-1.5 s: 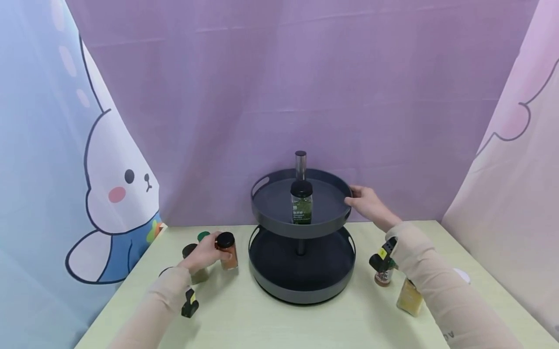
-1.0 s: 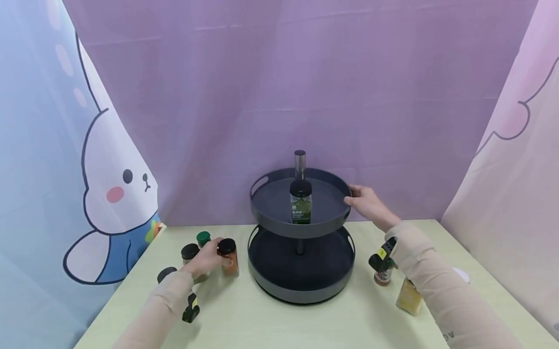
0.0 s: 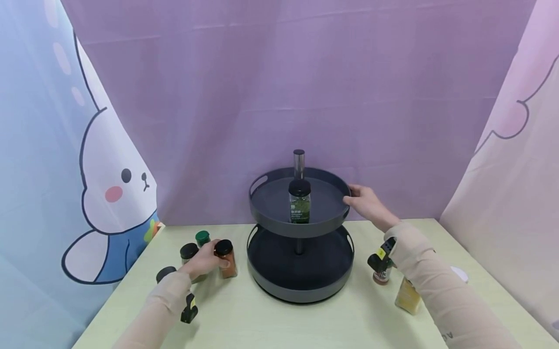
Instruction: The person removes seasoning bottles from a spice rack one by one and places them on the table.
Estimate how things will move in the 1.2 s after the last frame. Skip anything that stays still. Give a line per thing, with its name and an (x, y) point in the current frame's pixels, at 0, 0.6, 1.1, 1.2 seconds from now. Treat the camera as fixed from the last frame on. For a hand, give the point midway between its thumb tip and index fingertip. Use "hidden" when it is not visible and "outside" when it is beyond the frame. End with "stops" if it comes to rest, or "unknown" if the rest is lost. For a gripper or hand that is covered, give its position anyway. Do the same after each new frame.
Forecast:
left hand: (226, 254) (228, 250) (229, 220) (232, 213)

